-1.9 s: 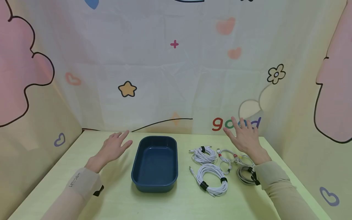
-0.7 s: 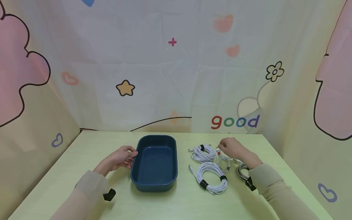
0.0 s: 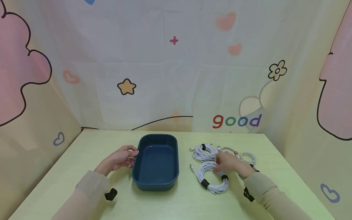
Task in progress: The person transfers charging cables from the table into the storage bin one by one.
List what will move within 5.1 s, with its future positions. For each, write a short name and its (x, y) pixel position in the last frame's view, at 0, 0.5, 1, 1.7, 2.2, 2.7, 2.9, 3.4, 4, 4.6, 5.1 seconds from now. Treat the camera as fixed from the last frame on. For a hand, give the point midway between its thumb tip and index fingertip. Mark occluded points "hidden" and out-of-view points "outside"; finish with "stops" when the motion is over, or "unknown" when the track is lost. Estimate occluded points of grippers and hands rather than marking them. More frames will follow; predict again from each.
large white cable coil with two black straps: (213, 177) (213, 177) (214, 176) (215, 174) (212, 169) (206, 157) (203, 153) (191, 148) (174, 146) (162, 146) (158, 148)
right hand: (215, 164) (215, 164) (217, 161) (215, 158) (214, 153) (211, 144) (209, 141) (199, 137) (184, 136) (174, 136) (169, 138)

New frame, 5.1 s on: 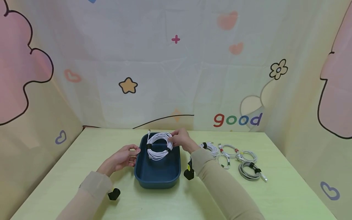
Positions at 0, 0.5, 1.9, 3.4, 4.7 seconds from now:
large white cable coil with two black straps: (159, 147) (157, 149) (157, 153) stops
right hand: (171, 136) (168, 139) (183, 129) (214, 147) (213, 142)

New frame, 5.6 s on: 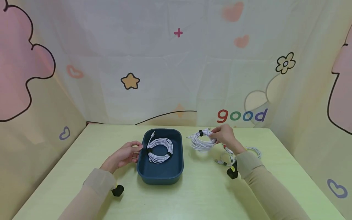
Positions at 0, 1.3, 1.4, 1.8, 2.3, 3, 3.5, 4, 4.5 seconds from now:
large white cable coil with one black strap: (203, 140) (175, 147) (172, 149) (163, 155) (160, 161) (164, 166) stops
right hand: (210, 133) (183, 137) (181, 139) (173, 143) (169, 148) (182, 140) (224, 142) (225, 150) (228, 148)

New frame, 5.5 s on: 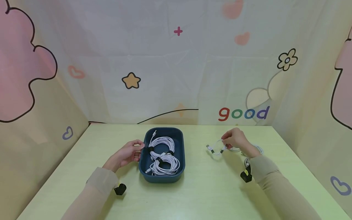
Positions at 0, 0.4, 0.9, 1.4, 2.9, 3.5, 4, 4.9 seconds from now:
small white cable with black ties: (217, 148) (208, 144) (196, 138) (179, 137) (163, 147) stops
right hand: (220, 138) (213, 135) (201, 130) (187, 129) (206, 126) (234, 136) (235, 140) (231, 136)

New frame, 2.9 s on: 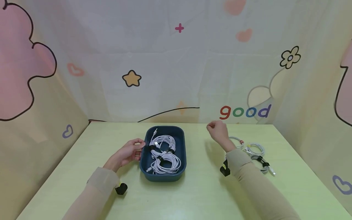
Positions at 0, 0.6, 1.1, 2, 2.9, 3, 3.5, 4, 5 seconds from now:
small white cable with red ties: (236, 142) (236, 142) (232, 144) (233, 144) (223, 138) (222, 137) (215, 135) (208, 134) (186, 134)
right hand: (207, 125) (235, 135) (237, 138) (232, 134) (225, 130) (224, 130) (218, 128) (211, 127) (190, 127)

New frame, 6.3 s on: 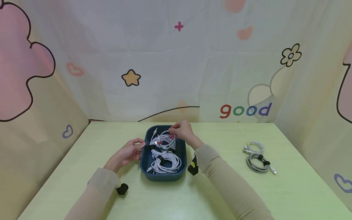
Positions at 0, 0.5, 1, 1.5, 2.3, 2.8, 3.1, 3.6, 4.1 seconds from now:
small white cable with yellow tie: (255, 148) (255, 148) (255, 148) (255, 148) (253, 147) (252, 145) (251, 144) (243, 141) (237, 141)
right hand: (172, 128) (187, 123) (222, 124) (243, 130) (256, 143) (255, 139) (252, 139) (244, 137) (238, 136)

